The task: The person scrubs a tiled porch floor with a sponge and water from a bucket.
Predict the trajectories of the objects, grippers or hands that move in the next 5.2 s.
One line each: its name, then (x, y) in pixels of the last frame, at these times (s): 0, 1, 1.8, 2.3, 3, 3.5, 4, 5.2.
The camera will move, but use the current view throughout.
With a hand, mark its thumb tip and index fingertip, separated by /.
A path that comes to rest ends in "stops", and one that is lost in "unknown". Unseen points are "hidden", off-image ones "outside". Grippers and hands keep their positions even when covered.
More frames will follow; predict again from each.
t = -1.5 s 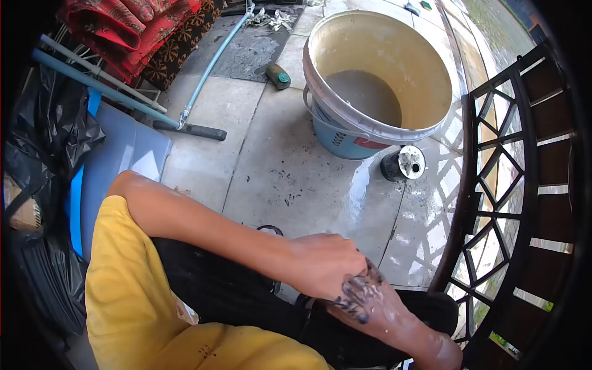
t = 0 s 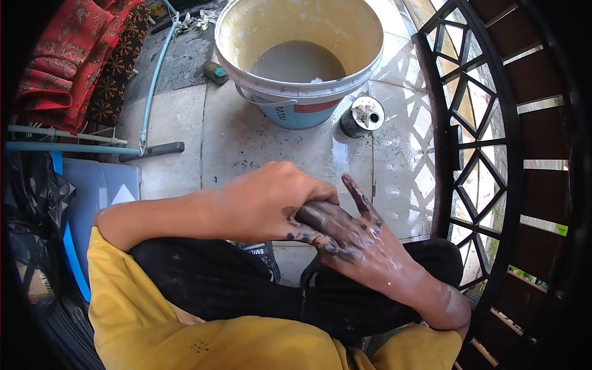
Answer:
left hand: (324, 242)/(321, 211) (333, 222)/(311, 199) (355, 179)/(362, 170) (342, 150)/(345, 169) (342, 143)/(347, 167) (348, 180)/(346, 177) (337, 170)/(339, 176) (334, 132)/(321, 50)
right hand: (325, 250)/(306, 231) (335, 224)/(316, 204) (328, 210)/(315, 178) (312, 224)/(292, 193) (319, 216)/(299, 187) (302, 231)/(284, 203) (299, 273)/(271, 247) (299, 185)/(305, 119)

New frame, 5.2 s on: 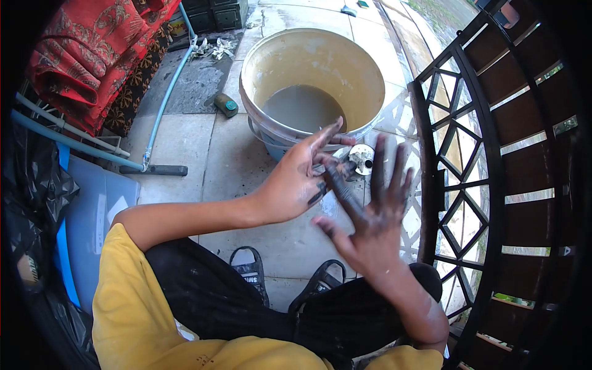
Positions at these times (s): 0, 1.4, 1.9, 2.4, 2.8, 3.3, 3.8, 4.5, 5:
left hand: (345, 179)/(341, 112) (360, 191)/(366, 128) (345, 189)/(367, 142) (286, 88)/(294, 75) (249, 51)/(253, 45) (462, 82)/(467, 54) (428, 162)/(425, 149) (182, 229)/(182, 223) (185, 266)/(174, 255)
right hand: (315, 218)/(326, 168) (318, 197)/(330, 186) (258, 258)/(271, 248) (314, 87)/(319, 88) (294, 131)/(298, 128) (476, 78)/(437, 57) (410, 185)/(425, 165) (404, 197)/(411, 187) (410, 237)/(420, 227)

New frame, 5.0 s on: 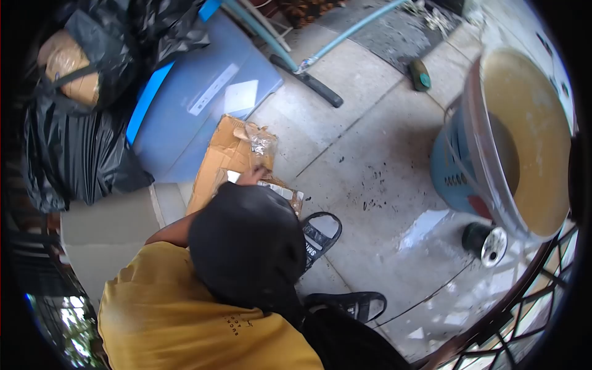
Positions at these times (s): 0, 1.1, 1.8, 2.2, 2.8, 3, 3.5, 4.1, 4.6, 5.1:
scrub brush with dark blue bristles: hidden hidden hidden hidden hidden hidden (456, 93) (427, 103) (404, 111) (421, 278)
left hand: (267, 185)/(265, 168) (249, 249)/(242, 243) (367, 234)/(373, 230) (356, 226)/(358, 224) (359, 166)/(369, 154) (425, 118)/(429, 105) (458, 102)/(468, 105) (479, 139)/(487, 137) (399, 101)/(402, 94) (425, 277)/(433, 261)
right hand: (442, 338)/(454, 340) (394, 334)/(400, 334) (260, 322)/(260, 311) (272, 326)/(272, 315) (419, 340)/(425, 335) (478, 339)/(481, 329) (564, 215)/(565, 209) (565, 204)/(561, 205) (570, 203)/(568, 203) (417, 287)/(443, 269)

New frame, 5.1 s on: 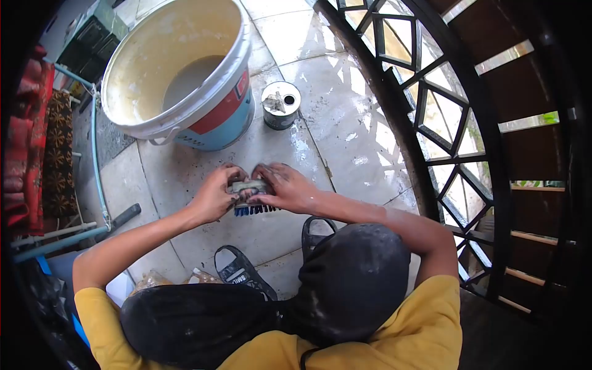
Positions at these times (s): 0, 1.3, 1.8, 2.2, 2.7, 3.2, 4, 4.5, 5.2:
scrub brush with dark blue bristles: (252, 196) (366, 87) (359, 132) (362, 141) (370, 111) (378, 113) (372, 96) (371, 124) (373, 123)
left hand: (249, 193)/(243, 180) (222, 186)/(208, 187) (220, 184)/(205, 181) (213, 192)/(200, 191) (222, 191)/(206, 189) (220, 196)/(209, 189) (227, 178)/(212, 179) (224, 185)/(211, 181) (217, 208)/(201, 198)
right hand: (255, 204)/(253, 171) (368, 91)/(374, 97) (366, 120)/(373, 122) (367, 130)/(375, 136) (373, 110)/(382, 115) (379, 104)/(387, 107) (374, 96)/(381, 102) (372, 125)/(382, 126) (371, 116)/(379, 117)

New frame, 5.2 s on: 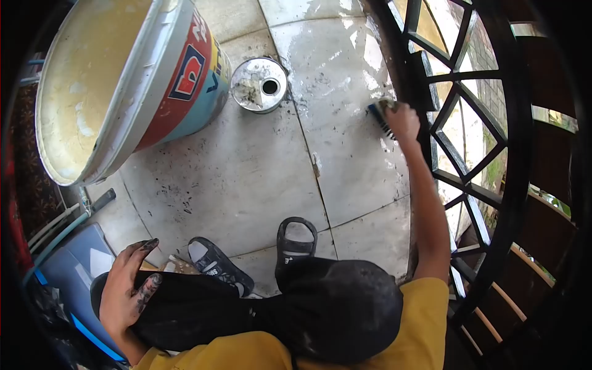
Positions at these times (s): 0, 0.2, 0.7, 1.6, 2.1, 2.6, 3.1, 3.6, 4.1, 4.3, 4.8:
scrub brush with dark blue bristles: (383, 117) (372, 126) (354, 120) (362, 161) (343, 137) (345, 132) (343, 132) (339, 120) (340, 126) (343, 108) (339, 137)
right hand: (382, 110)/(393, 110) (375, 114)/(385, 121) (356, 114)/(370, 120) (360, 160)/(371, 162) (341, 143)/(348, 120) (340, 136)/(355, 122) (334, 130)/(352, 119) (331, 126)/(349, 113) (333, 120)/(351, 107) (334, 108)/(352, 93) (333, 135)/(348, 120)

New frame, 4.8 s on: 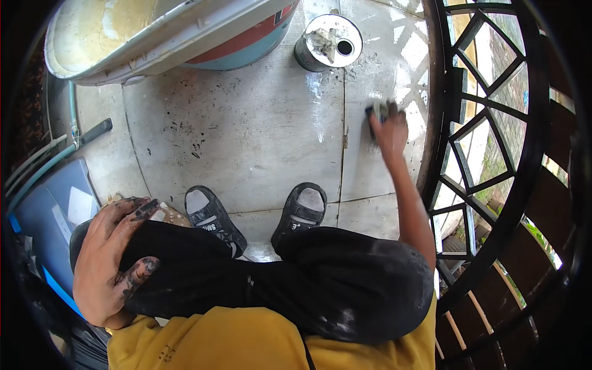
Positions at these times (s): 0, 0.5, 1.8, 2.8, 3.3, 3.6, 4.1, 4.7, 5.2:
scrub brush with dark blue bristles: (377, 117) (360, 120) (397, 60) (366, 77) (391, 142) (414, 106) (404, 110) (389, 181) (398, 184)
left hand: (163, 271)/(140, 213) (167, 276)/(146, 216) (157, 255)/(145, 198) (125, 210)/(122, 176) (138, 204)/(127, 175) (155, 221)/(135, 177) (165, 276)/(139, 214) (157, 241)/(135, 192) (153, 218)/(133, 180)
right hand: (373, 114)/(390, 104) (355, 117)/(369, 99) (392, 54)/(409, 49) (362, 79)/(376, 59) (391, 136)/(408, 130) (410, 104)/(423, 107) (402, 101)/(419, 100) (387, 174)/(402, 169) (393, 182)/(408, 173)

